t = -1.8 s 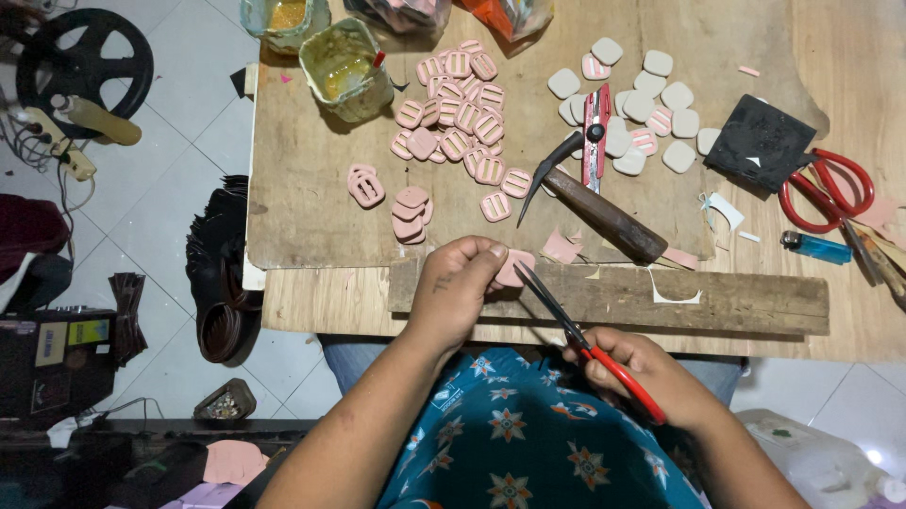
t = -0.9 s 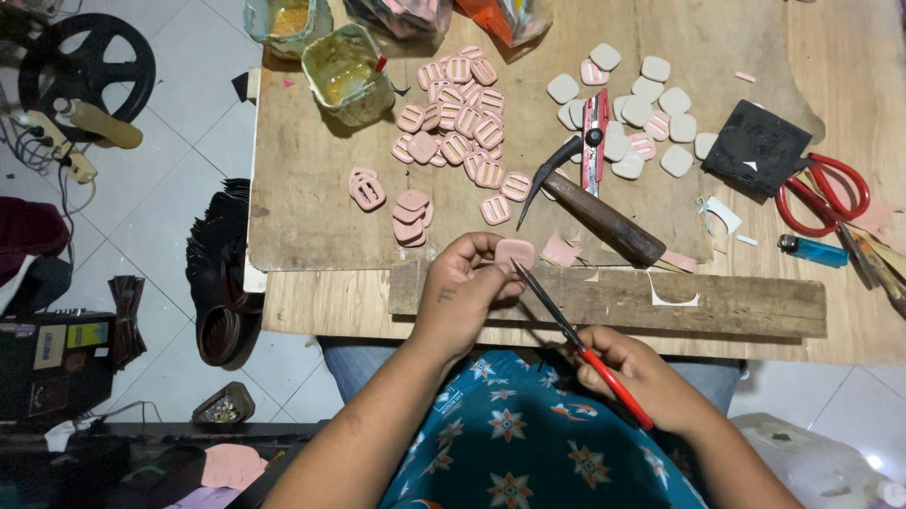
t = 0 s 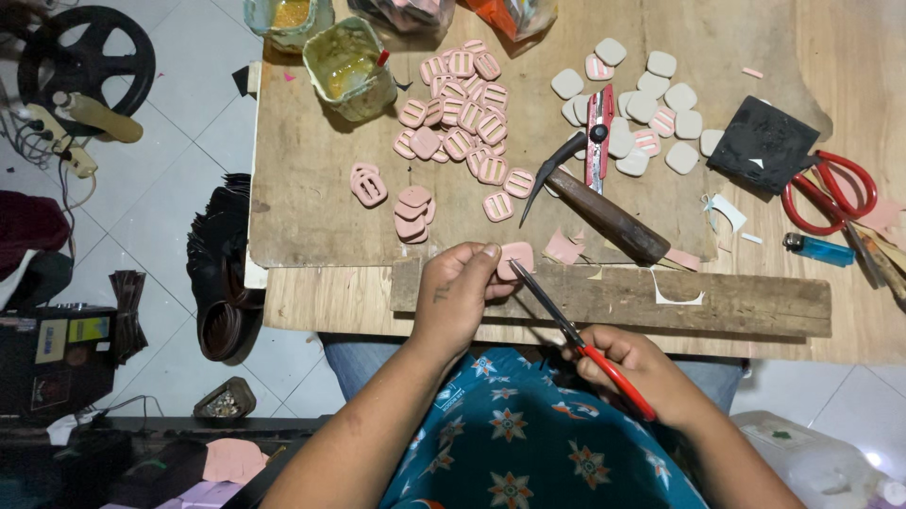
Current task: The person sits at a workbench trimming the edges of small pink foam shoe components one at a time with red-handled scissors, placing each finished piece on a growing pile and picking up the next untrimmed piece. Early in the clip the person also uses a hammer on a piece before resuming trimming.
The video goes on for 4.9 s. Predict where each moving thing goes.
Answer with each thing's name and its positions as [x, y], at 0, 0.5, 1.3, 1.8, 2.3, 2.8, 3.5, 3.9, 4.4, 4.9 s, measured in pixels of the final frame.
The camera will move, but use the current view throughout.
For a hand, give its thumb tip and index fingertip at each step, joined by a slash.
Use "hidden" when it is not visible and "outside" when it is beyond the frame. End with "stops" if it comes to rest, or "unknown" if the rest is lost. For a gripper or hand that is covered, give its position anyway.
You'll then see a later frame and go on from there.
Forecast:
red-handled scissors with long dark blades: [579, 342] [578, 341] [591, 327] [593, 330] [585, 335] stops
pink foam buckle piece: [515, 260] [506, 254] [417, 178] stops
pink foam buckle piece: [498, 206] [498, 206] [500, 203] [525, 238] [525, 245] [523, 256] [514, 245] [518, 259] stops
left hand: [491, 249]/[510, 262] [484, 243]/[497, 253] [500, 215]/[485, 198] [512, 241]/[514, 230] [511, 237]/[518, 228] [513, 245]/[525, 237] [509, 253]/[510, 226] [499, 242]/[509, 253] [504, 246]/[517, 255] [501, 248]/[511, 261]
right hand: [577, 367]/[567, 362] [575, 369]/[580, 370] [587, 351]/[577, 346] [593, 351]/[574, 341] [584, 357]/[568, 349] [585, 354]/[569, 355] [580, 368]/[578, 358] [576, 371]/[578, 360] [585, 358]/[567, 357] [580, 360]/[576, 364]

